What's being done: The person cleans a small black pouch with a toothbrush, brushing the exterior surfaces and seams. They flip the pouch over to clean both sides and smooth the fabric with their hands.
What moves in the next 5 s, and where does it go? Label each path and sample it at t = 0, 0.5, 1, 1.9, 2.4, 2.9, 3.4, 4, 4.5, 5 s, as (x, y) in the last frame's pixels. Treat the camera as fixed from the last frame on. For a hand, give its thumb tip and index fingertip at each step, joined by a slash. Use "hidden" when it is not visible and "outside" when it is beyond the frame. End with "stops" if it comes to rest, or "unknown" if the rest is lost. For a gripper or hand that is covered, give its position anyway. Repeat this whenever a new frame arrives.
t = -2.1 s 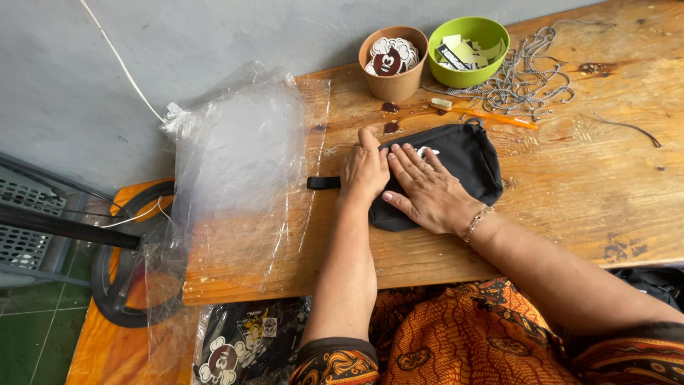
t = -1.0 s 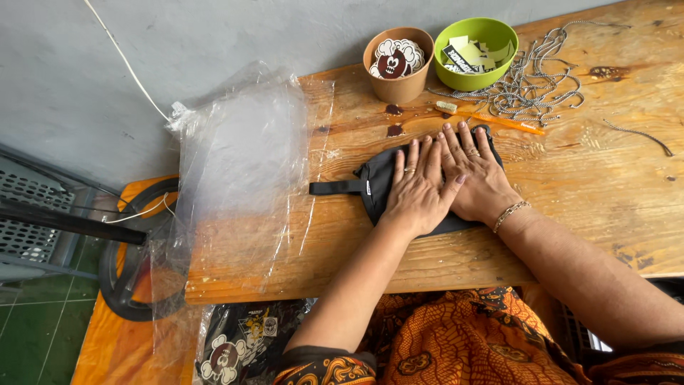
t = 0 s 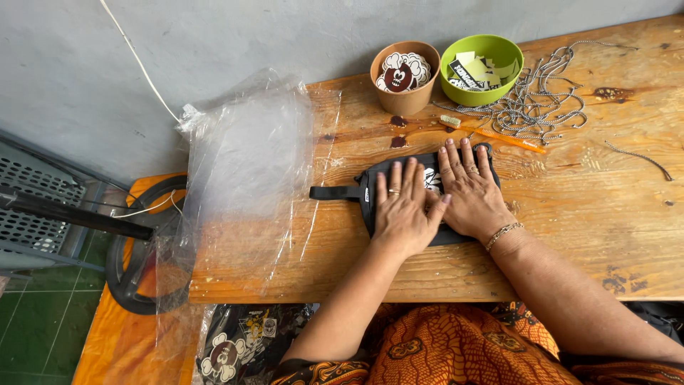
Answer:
left hand: (451, 195)/(420, 167) (423, 201)/(408, 169) (422, 200)/(407, 170) (412, 205)/(397, 176) (414, 208)/(410, 177) (419, 210)/(411, 176) (422, 207)/(413, 179) (425, 214)/(414, 179) (431, 220)/(412, 179) (429, 214)/(409, 177)
right hand: (430, 195)/(443, 150) (398, 225)/(405, 179) (391, 229)/(404, 181) (421, 214)/(443, 167) (415, 217)/(446, 165) (417, 218)/(431, 163) (418, 209)/(447, 150) (408, 231)/(422, 175) (393, 236)/(412, 174) (430, 219)/(453, 156)

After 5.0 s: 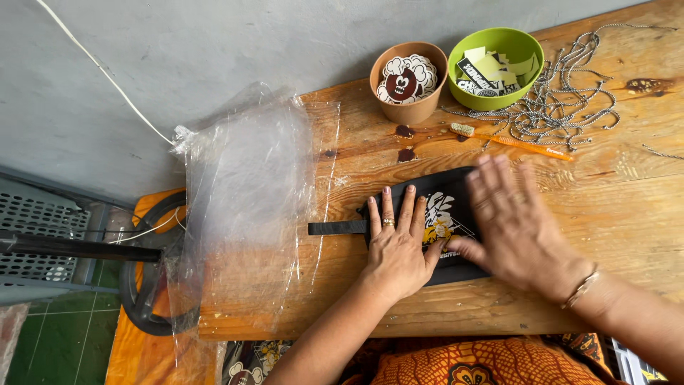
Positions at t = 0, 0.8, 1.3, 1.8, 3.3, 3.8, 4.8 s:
small black pouch with printed graphic: (438, 227) (431, 219) (439, 222) (445, 222) (449, 213) stops
left hand: (446, 239)/(421, 197) (434, 234)/(412, 192) (447, 242)/(425, 197) (450, 241)/(427, 196) (451, 212)/(445, 178) (450, 212)/(443, 177) (454, 219)/(424, 169)
right hand: (448, 246)/(470, 174) (460, 220)/(469, 162) (459, 230)/(477, 170) (460, 238)/(480, 177) (460, 223)/(476, 174) (446, 225)/(460, 171) (442, 196)/(442, 153)

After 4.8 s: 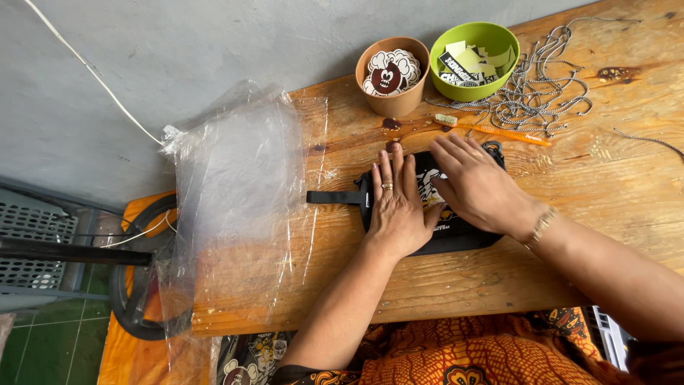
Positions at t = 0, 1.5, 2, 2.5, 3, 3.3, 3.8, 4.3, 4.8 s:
small black pouch with printed graphic: (435, 202) (437, 195) (434, 201) (447, 217) (448, 220) (441, 216) (436, 214) (427, 198) (426, 198)
left hand: (441, 205)/(411, 158) (388, 169)/(375, 168) (404, 186)/(394, 175) (419, 194)/(410, 180) (413, 190)/(403, 182) (401, 189)/(393, 180) (394, 190)/(372, 173) (386, 186)/(365, 150) (423, 190)/(405, 156)
right hand: (429, 183)/(428, 142) (413, 150)/(417, 146) (402, 164)/(405, 158) (417, 208)/(414, 191) (425, 207)/(425, 194) (419, 199)/(421, 184) (409, 194)/(408, 172) (394, 190)/(403, 153) (405, 203)/(400, 162)

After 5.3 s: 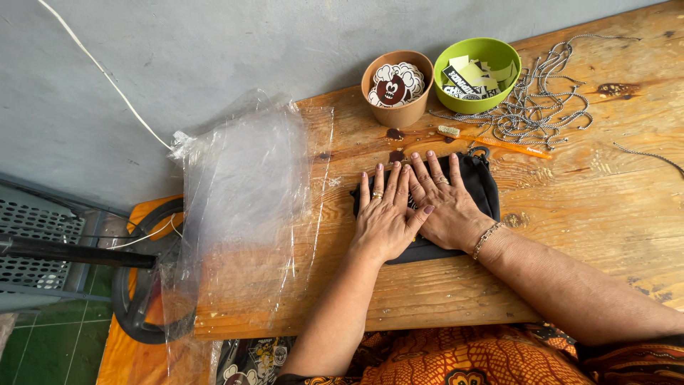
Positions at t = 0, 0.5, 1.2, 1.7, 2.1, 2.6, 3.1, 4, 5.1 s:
left hand: (432, 208)/(406, 171) (431, 208)/(404, 172) (431, 207)/(405, 172) (428, 207)/(401, 173) (416, 207)/(408, 175) (418, 207)/(413, 175) (423, 211)/(418, 177) (447, 226)/(417, 178) (448, 232)/(424, 180)
right hand: (404, 216)/(407, 170) (404, 216)/(407, 171) (405, 215)/(409, 171) (404, 213)/(414, 167) (445, 216)/(460, 162) (440, 221)/(449, 168) (443, 218)/(450, 169) (444, 171)/(441, 161) (440, 155)/(472, 167)

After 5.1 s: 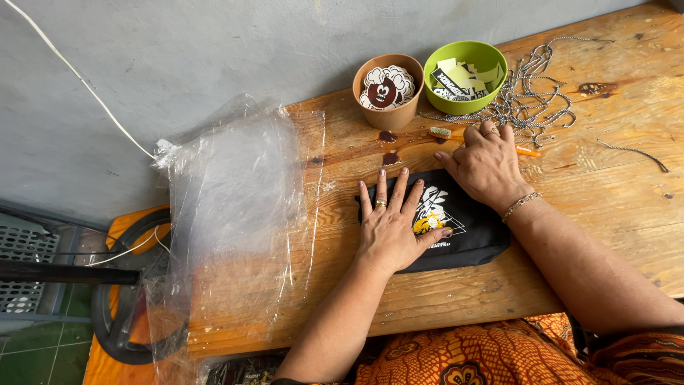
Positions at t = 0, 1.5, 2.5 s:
small black pouch with printed graphic: (432, 221) (421, 212) (422, 205)
left hand: (448, 232)/(421, 181) (440, 226)/(398, 175) (437, 221)/(398, 172)
right hand: (435, 156)/(465, 167) (423, 205)/(444, 158) (441, 169)/(445, 155)

